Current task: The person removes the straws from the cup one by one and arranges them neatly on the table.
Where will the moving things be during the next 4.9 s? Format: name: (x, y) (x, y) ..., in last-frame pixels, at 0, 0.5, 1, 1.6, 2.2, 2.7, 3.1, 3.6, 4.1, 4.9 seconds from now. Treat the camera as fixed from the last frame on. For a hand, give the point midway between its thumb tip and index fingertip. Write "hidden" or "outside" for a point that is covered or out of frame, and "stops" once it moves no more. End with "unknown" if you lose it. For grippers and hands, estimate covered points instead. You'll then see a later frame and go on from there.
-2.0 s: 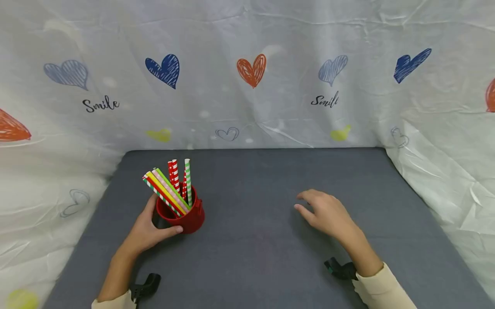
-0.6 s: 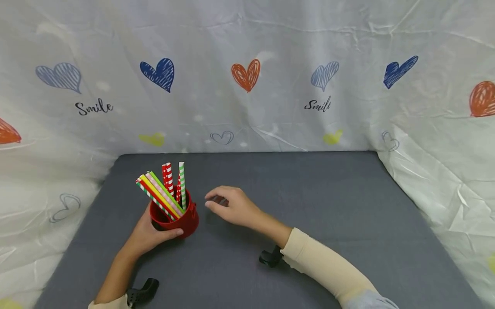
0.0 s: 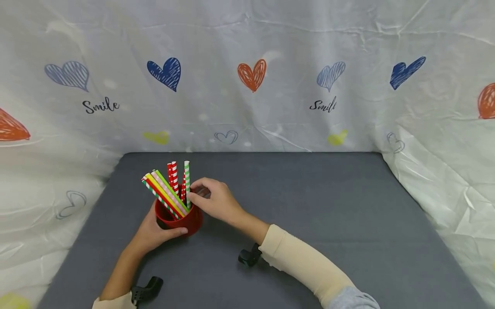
light green and white striped straw: (188, 187) (185, 186) (183, 190) (183, 190) (190, 180) (201, 169) (212, 165) (223, 164) (231, 172) (231, 179)
right hand: (187, 194) (182, 191) (181, 193) (180, 196) (186, 182) (197, 170) (210, 161) (220, 159) (227, 168) (229, 178)

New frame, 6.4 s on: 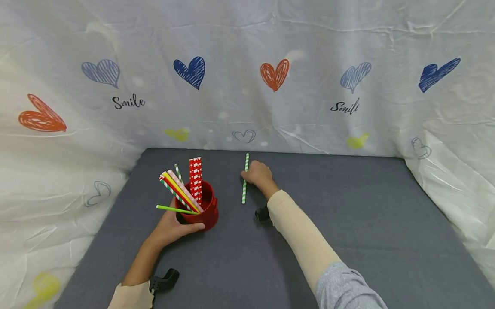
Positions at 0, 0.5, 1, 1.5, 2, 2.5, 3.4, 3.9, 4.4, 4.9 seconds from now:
right hand: (245, 176) (245, 175) (246, 173) (246, 175) (244, 184) (234, 191) (189, 191) (181, 194) (181, 200) (182, 205)

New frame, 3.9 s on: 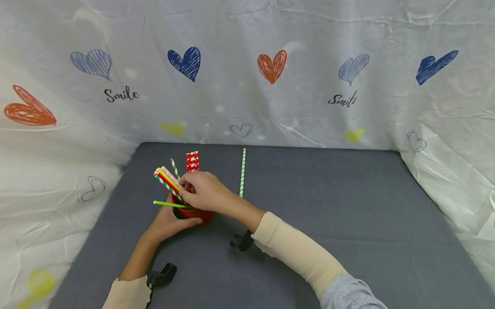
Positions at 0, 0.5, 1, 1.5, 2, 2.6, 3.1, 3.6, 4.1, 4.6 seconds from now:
pink patterned straw: (179, 186) (176, 188) (177, 191) (177, 192) (177, 189) (173, 181) (179, 176) (181, 175) (186, 166) (190, 161)
right hand: (177, 190) (178, 195) (179, 200) (180, 202) (179, 202) (172, 190) (177, 183) (178, 181) (181, 167) (185, 160)

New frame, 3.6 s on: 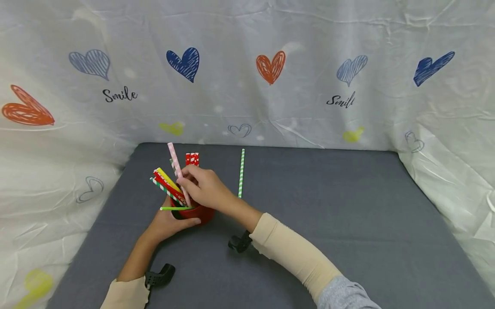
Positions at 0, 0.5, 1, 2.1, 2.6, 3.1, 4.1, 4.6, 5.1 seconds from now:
pink patterned straw: (179, 175) (185, 166) (188, 161) (209, 155) (218, 157) (226, 158) (242, 167) (247, 172) (252, 174)
right hand: (177, 181) (179, 167) (184, 161) (205, 153) (214, 154) (223, 154) (238, 164) (244, 169) (249, 173)

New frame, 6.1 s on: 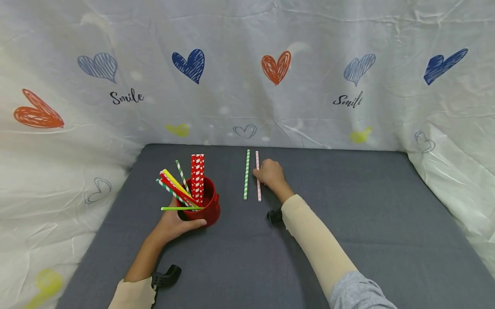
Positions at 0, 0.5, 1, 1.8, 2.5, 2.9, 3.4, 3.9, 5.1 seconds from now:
right hand: (256, 175) (257, 173) (258, 174) (257, 172) (258, 179) (248, 183) (236, 184) (226, 186) (192, 187)

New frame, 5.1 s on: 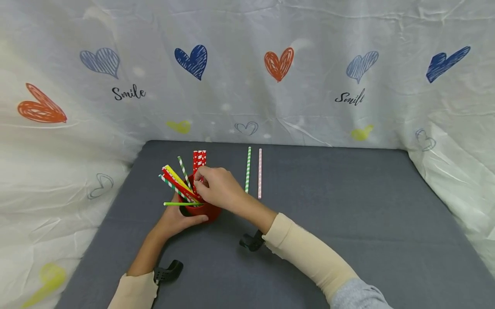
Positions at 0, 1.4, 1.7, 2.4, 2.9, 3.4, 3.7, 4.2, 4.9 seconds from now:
yellow straw: (183, 184) (181, 186) (182, 188) (186, 177) (187, 177) (190, 173) (192, 171) (195, 169) (208, 159)
right hand: (194, 183) (181, 192) (182, 193) (184, 181) (183, 180) (185, 178) (187, 174) (188, 171) (203, 156)

